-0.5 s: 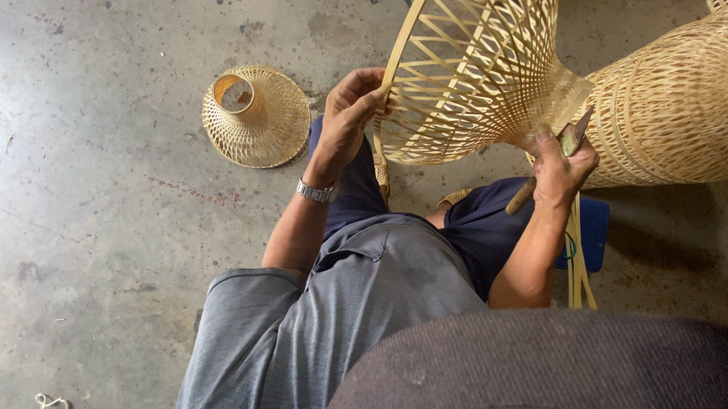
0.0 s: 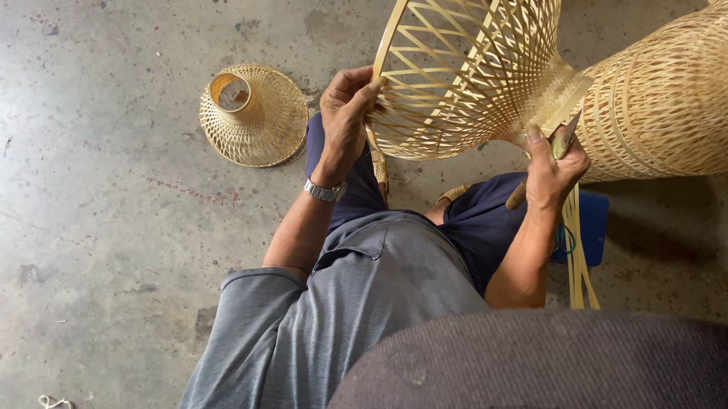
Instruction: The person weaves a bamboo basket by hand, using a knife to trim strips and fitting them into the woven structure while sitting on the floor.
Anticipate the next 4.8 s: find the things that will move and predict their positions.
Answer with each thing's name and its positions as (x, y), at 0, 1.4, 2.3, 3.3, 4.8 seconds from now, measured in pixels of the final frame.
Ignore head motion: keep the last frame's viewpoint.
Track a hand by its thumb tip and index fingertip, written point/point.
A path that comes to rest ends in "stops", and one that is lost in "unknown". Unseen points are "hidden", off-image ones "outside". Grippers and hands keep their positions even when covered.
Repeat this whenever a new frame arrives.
right hand: (532, 127)/(543, 161) (531, 128)/(543, 161) (523, 131)/(533, 163) (523, 127)/(533, 162) (522, 130)/(528, 158)

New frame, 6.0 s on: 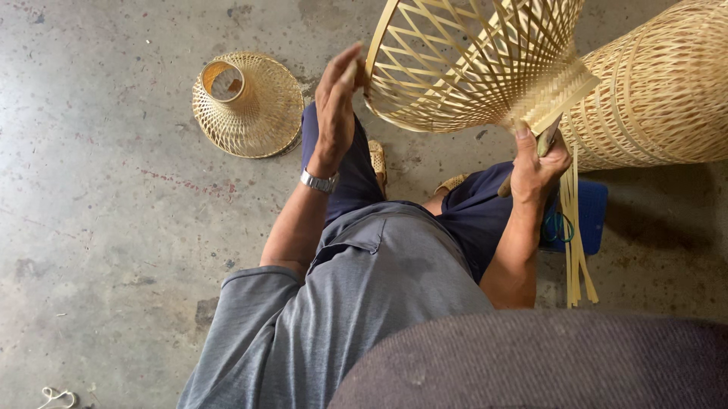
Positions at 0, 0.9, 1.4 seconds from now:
wooden-handled knife: (535, 153) (523, 164) (540, 154)
left hand: (352, 73)/(357, 48) (364, 63)/(374, 49) (357, 35)/(379, 16)
right hand: (521, 122)/(520, 139) (517, 133)/(521, 154) (534, 126)/(531, 151)

